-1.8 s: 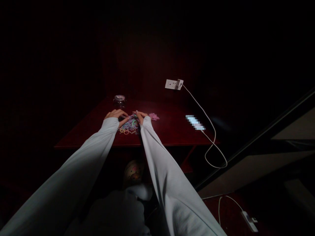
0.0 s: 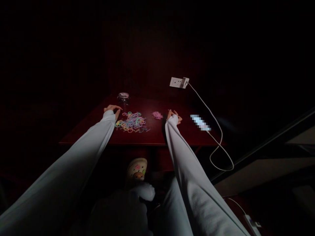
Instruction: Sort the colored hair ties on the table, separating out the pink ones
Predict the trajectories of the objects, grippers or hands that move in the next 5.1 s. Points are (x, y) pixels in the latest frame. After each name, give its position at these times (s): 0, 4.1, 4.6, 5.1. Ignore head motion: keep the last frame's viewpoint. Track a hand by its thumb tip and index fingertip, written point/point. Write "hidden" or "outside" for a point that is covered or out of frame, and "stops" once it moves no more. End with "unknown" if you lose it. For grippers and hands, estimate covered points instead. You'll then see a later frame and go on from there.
left hand: (119, 110)/(121, 110) (126, 111)/(123, 110) (118, 119)/(115, 118) (130, 109)/(130, 112)
right hand: (170, 110)/(166, 111) (144, 113)/(141, 116) unknown

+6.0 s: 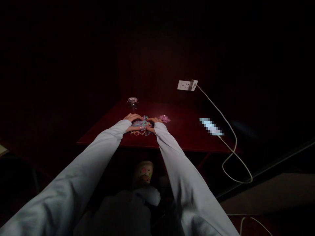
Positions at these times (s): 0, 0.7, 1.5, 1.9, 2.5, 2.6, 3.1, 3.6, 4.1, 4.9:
pile of multicolored hair ties: (141, 125) (139, 123) (139, 124) (139, 124) (136, 126) (135, 126) (137, 128) stops
left hand: (142, 126)/(143, 119) (140, 122)/(138, 119) (137, 117)/(136, 114) (137, 118)/(137, 115) (138, 116)/(143, 118) (135, 113)/(142, 117) (138, 117)/(142, 117) (116, 104)/(125, 107) (128, 108)/(132, 113) (141, 119)/(142, 120)
right hand: (144, 128)/(145, 120) (143, 121)/(146, 121) (145, 115)/(150, 118) (148, 115)/(151, 117) (142, 116)/(145, 117) (141, 118)/(143, 118) (151, 118)/(151, 118) (148, 124)/(150, 125) (146, 124)/(150, 125) (145, 122)/(147, 124)

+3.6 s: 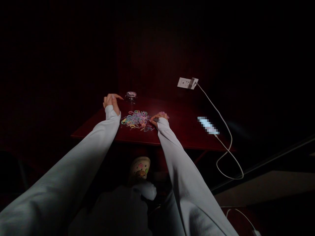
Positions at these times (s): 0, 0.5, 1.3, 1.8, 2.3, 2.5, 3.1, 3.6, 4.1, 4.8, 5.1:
left hand: (115, 96)/(123, 100) (128, 102)/(131, 107) (141, 114)/(141, 115) (143, 118)/(145, 118) (143, 117)/(145, 117) (143, 117)/(145, 117) (142, 116)/(144, 116) (142, 116)/(143, 117) (141, 114)/(142, 115) (139, 111)/(140, 112) (141, 115)/(143, 116)
right hand: (147, 120)/(149, 121) (145, 120)/(148, 121) (144, 118)/(145, 120) (144, 117)/(145, 120) (145, 117)/(145, 120) (144, 117)/(144, 120) (145, 117)/(145, 120) (146, 117)/(146, 121) (147, 115)/(148, 120) (154, 113)/(155, 117) (148, 116)/(149, 119)

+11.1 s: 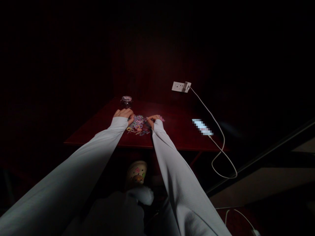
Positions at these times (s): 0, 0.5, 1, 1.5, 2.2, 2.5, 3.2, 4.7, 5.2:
left hand: (132, 115)/(131, 118) (136, 119)/(136, 121) (138, 120)/(138, 121) (139, 120)/(138, 121) (139, 120)/(138, 122) (139, 121)/(138, 122) (138, 120)/(138, 122) (136, 118)/(136, 120) (134, 120)/(134, 122)
right hand: (146, 117)/(146, 121) (143, 119)/(143, 122) (141, 120)/(142, 123) (142, 118)/(143, 122) (140, 119)/(142, 123) (139, 119)/(142, 124) (140, 119)/(143, 124) (141, 119)/(144, 123) (143, 119)/(143, 123)

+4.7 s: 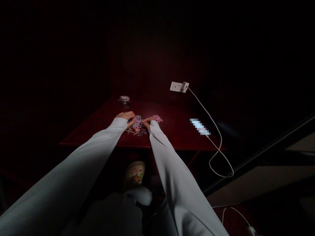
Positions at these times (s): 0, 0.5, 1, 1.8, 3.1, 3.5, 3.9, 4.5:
left hand: (134, 119)/(134, 120) (132, 120)/(131, 122) (132, 118)/(133, 121) (126, 120)/(127, 122) (134, 121)/(135, 122) stops

